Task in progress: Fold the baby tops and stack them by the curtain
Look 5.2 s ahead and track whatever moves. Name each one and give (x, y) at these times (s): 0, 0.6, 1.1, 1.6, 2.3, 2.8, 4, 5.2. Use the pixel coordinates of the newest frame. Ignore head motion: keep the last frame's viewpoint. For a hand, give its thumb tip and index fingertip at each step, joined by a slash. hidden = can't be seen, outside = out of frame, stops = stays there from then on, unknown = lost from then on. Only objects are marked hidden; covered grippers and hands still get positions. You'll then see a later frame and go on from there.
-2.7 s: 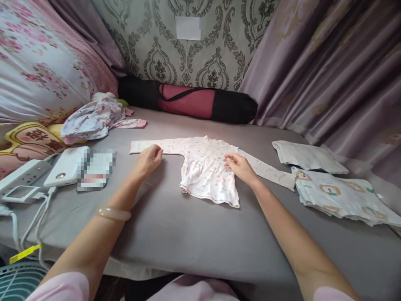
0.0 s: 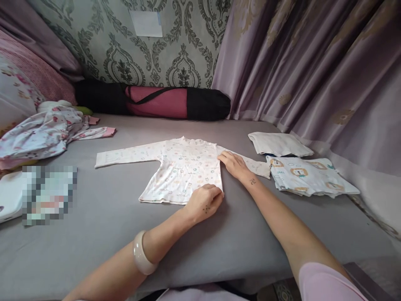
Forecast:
left hand: (223, 196)/(220, 203) (198, 177)/(200, 181) (159, 160)/(158, 164) (155, 157)/(155, 158) (184, 164)/(182, 154) (174, 196)/(175, 173) (125, 181)/(122, 174) (151, 205)/(161, 188)
right hand: (223, 161)/(218, 163) (200, 171)/(202, 159) (147, 201)/(151, 198) (148, 201)/(152, 200) (188, 163)/(188, 153) (189, 201)/(179, 190) (187, 195)/(178, 186) (212, 225)/(199, 204)

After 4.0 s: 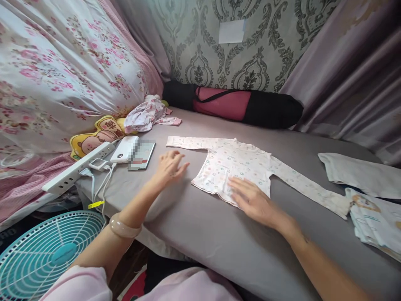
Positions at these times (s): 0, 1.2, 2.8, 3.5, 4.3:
left hand: (185, 163)/(183, 157) (199, 189)/(209, 179) (267, 148)/(263, 152) (245, 145)/(242, 141) unknown
right hand: (233, 194)/(225, 183) (254, 235)/(243, 208) unknown

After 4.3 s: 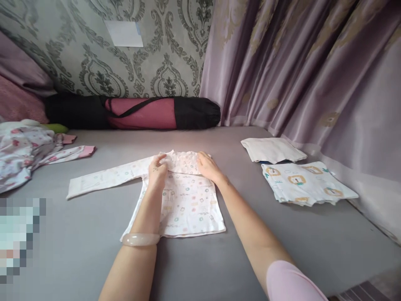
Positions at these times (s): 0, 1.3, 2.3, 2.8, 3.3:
right hand: (199, 159)/(197, 154) (194, 164)/(200, 152) (182, 172)/(184, 161) (155, 175)/(163, 162) (144, 171)/(155, 159)

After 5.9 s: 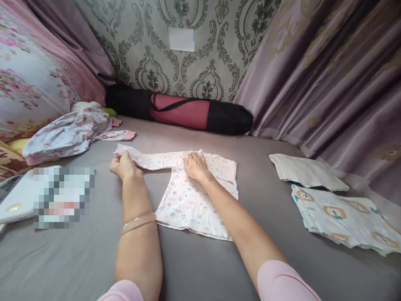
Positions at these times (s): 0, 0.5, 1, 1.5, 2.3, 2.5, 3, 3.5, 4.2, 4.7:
white patterned long-sleeve baby top: (199, 191) (202, 191) (204, 197) (205, 195) (207, 193) (207, 193) (205, 192) stops
left hand: (129, 150)/(124, 153) (146, 123)/(150, 120) (196, 135)/(195, 140) (223, 149)/(223, 149) (188, 158)/(185, 158) (185, 158)/(186, 159) (181, 155)/(181, 154) (194, 161)/(196, 154) (194, 161)/(184, 154) unknown
right hand: (184, 159)/(187, 155) (176, 162)/(184, 153) (195, 171)/(190, 163) (224, 152)/(206, 153) (227, 169)/(225, 163) (228, 167)/(224, 162) (226, 165)/(228, 156) (212, 167)/(211, 157) (218, 170)/(225, 162) (223, 169)/(228, 162)

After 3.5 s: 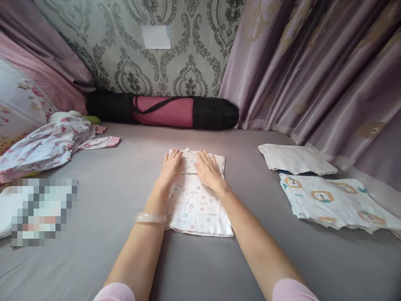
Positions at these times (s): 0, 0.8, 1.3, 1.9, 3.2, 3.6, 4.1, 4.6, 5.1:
left hand: (180, 160)/(183, 153) (181, 160)/(171, 154) unknown
right hand: (198, 164)/(198, 154) (206, 166)/(214, 158) (211, 165)/(216, 157) (199, 163)/(203, 154) (174, 157)/(181, 149) (169, 158)/(173, 149) (166, 160)/(171, 150) (209, 188)/(208, 174) (224, 209)/(224, 205)

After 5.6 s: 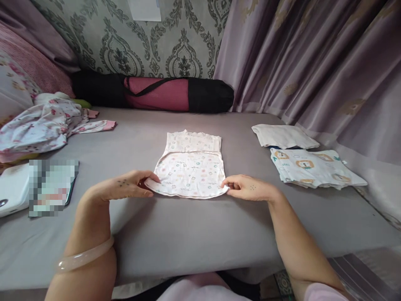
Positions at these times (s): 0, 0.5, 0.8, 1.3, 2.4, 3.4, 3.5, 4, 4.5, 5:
white patterned long-sleeve baby top: (192, 165) (193, 157) (192, 151) (193, 146) stops
left hand: (153, 194)/(160, 185) (157, 165)/(157, 167) (161, 145)/(160, 149) (166, 135)/(169, 134) (168, 136)/(168, 138) (192, 147)/(189, 139) (192, 146)/(187, 139) (186, 144)/(177, 136) (180, 140)/(176, 135) (174, 139)/(173, 134)
right hand: (228, 194)/(222, 192) (227, 167)/(223, 169) (225, 146)/(224, 148) (221, 134)/(221, 135) (220, 139)/(221, 142) (194, 149)/(193, 140) (196, 148)/(196, 139) (208, 144)/(213, 137) (206, 142)/(210, 133) (205, 145)/(209, 137)

